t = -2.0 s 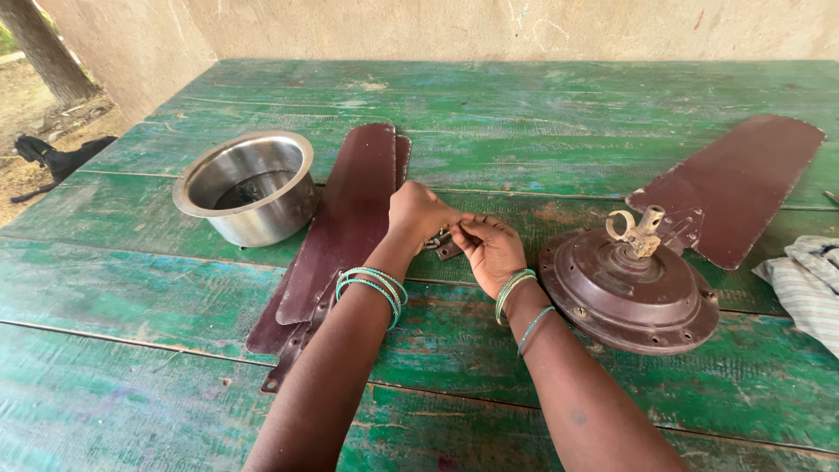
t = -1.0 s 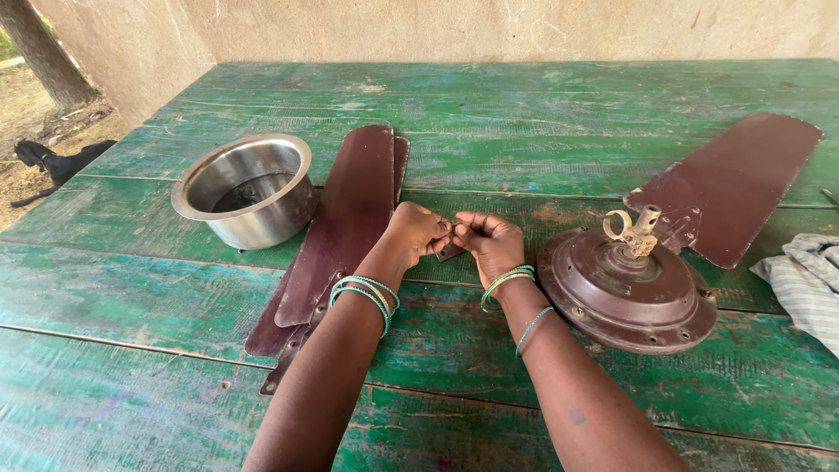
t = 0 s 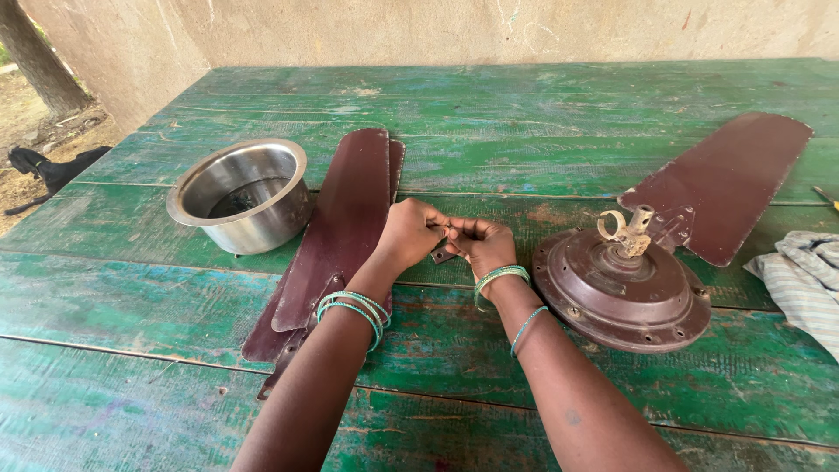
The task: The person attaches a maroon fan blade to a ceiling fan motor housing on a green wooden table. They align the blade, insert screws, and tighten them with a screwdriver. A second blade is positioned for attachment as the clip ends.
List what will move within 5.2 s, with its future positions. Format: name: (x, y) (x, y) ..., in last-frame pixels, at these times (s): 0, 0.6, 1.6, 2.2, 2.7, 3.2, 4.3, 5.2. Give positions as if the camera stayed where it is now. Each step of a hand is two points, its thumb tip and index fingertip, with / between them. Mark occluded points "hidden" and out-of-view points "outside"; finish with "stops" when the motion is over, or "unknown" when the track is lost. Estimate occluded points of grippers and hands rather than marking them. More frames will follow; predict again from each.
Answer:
maroon fan blade: (724, 181) (724, 181) (733, 155) (737, 154) (733, 154) (730, 155) (723, 150) (716, 152)
round maroon fan motor housing: (621, 285) (621, 285) (601, 282) (606, 294) (603, 297) (601, 299) (607, 296) (608, 298)
small metal screw: (446, 228) (523, 154) (668, 233) (677, 234) (669, 239) hidden (662, 229) (651, 230)
left hand: (445, 231)/(443, 225) (519, 164)/(522, 155) (649, 217)/(624, 229) (652, 225)/(639, 230) (650, 231)/(630, 233) (645, 233)/(622, 234) (639, 229)/(619, 229) (636, 228)/(611, 227)
right hand: (451, 232)/(450, 223) (532, 163)/(528, 160) (687, 237)/(678, 234) (688, 238)/(681, 238) (677, 243)/(674, 243) (673, 239)/(662, 228) (670, 235)/(665, 230) (655, 238)/(664, 232)

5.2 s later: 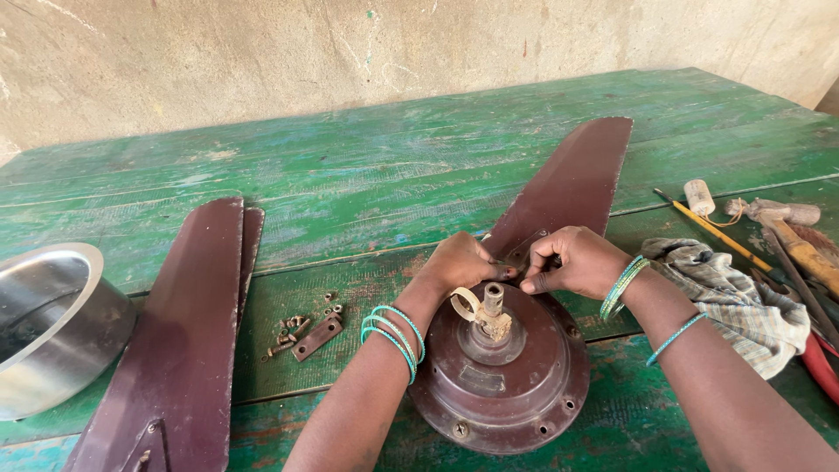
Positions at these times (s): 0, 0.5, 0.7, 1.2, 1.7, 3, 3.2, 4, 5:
maroon fan blade: (566, 186) (564, 187) (564, 185) (570, 188) (578, 186) (579, 187) (581, 184) (568, 167) (565, 165)
round maroon fan motor housing: (498, 364) (497, 364) (497, 363) (496, 361) (493, 362) (486, 355) stops
left hand: (510, 278)/(489, 279) (507, 278)/(491, 276) (508, 277)/(491, 275) (504, 268)/(493, 273) (500, 278)/(499, 273) (504, 269)/(508, 243) (503, 270)/(504, 238) (495, 268)/(481, 218) (492, 266)/(477, 229)
right hand: (527, 292)/(535, 283) (531, 298)/(521, 281) (535, 291)/(519, 275) (534, 288)/(526, 281) (531, 290)/(531, 280) (537, 288)/(535, 281) (538, 288)/(536, 282) (533, 284)/(531, 277) (531, 281)/(535, 274)

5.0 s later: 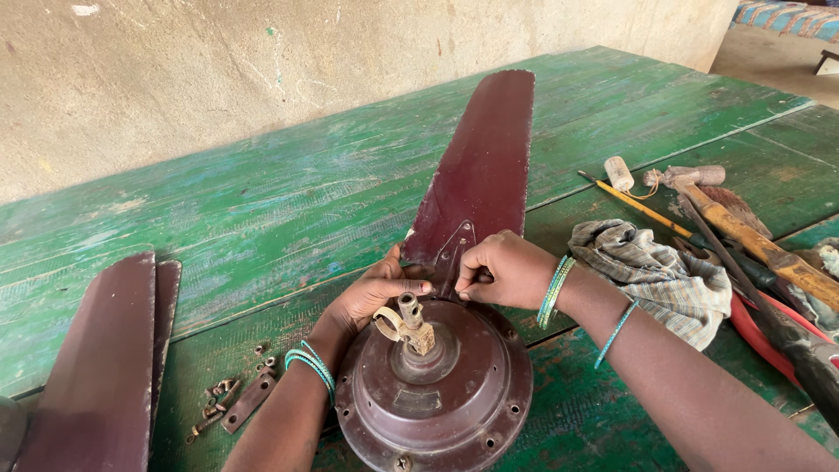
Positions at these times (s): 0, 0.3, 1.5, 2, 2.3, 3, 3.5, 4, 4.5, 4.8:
left hand: (425, 287)/(410, 248) (424, 286)/(405, 242) (424, 294)/(419, 238) (417, 292)/(403, 240) (417, 293)/(403, 241) (418, 290)/(394, 248) (418, 289)/(395, 247) (416, 291)/(398, 247) (414, 290)/(392, 246) (416, 290)/(391, 246)
right hand: (464, 297)/(467, 289) (467, 302)/(470, 293) (463, 301)/(460, 294) (468, 298)/(465, 295) (461, 295)/(460, 292) (472, 304)/(453, 293) (470, 297)/(469, 296) (465, 301)/(448, 297) (468, 296)/(466, 295) (465, 301)/(446, 295)

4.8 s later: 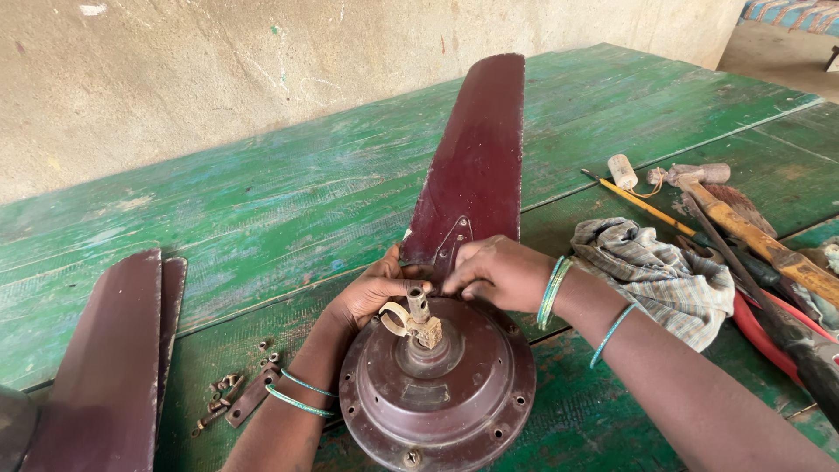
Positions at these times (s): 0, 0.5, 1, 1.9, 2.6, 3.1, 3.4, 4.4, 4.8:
right hand: (469, 297)/(450, 291) (461, 290)/(478, 283) (471, 295)/(471, 292) (478, 284)/(463, 285) (480, 290)/(457, 286) (472, 293)/(470, 292) (466, 298)/(476, 289) (468, 300)/(467, 293) (471, 301)/(460, 294)

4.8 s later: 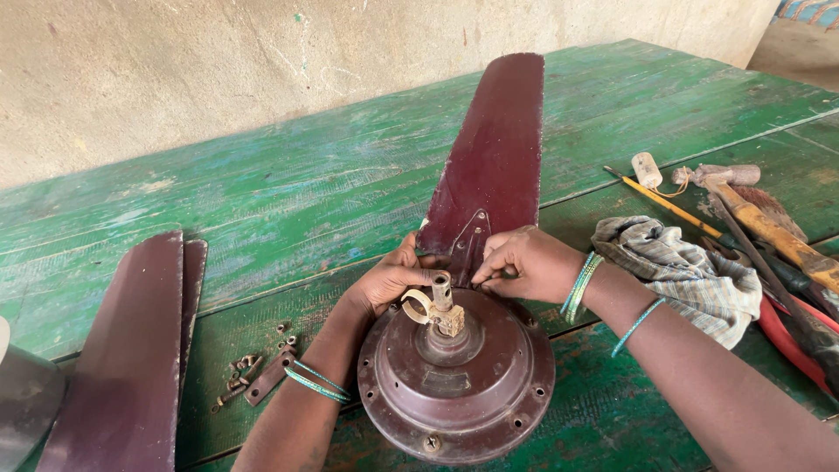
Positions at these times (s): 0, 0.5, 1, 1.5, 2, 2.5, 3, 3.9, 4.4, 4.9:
maroon fan blade: (494, 161) (495, 164) (495, 165) (496, 143) (501, 152) (517, 153) (499, 123) (500, 136) (499, 156) (498, 181)
left hand: (432, 278)/(414, 229) (433, 278)/(413, 229) (442, 279)/(439, 231) (431, 281)/(413, 229) (441, 277)/(420, 228) (446, 271)/(426, 225) (449, 282)/(441, 221) (452, 285)/(449, 222) (452, 285)/(451, 232) (450, 283)/(443, 224)
right hand: (489, 292)/(478, 285) (485, 291)/(481, 282) (486, 288)/(481, 284) (509, 272)/(514, 271) (516, 235)/(523, 239) (526, 237)/(529, 232) (518, 227)/(522, 227) (489, 290)/(481, 281) (487, 289)/(492, 286) (486, 287)/(487, 284)

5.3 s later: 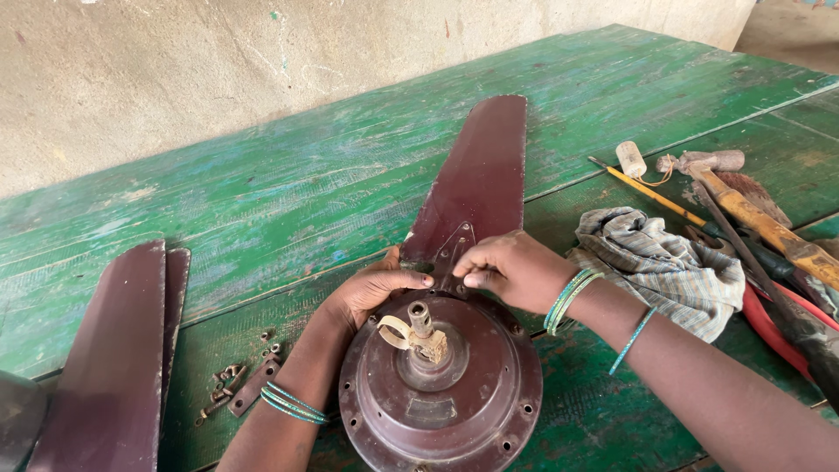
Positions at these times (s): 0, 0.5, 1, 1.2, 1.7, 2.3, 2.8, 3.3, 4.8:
left hand: (427, 283)/(409, 238) (431, 286)/(428, 235) (430, 287)/(426, 237) (430, 283)/(425, 239) (429, 282)/(422, 243) (428, 282)/(422, 244) (428, 281)/(424, 244) (427, 282)/(421, 243) (430, 283)/(418, 238)
right hand: (465, 281)/(458, 273) (464, 288)/(466, 287) (462, 280)/(455, 270) (474, 292)/(457, 285) (467, 285)/(470, 284) (457, 287)/(458, 287) (466, 293)/(462, 287) (457, 291)/(468, 288) (460, 288)/(474, 285)

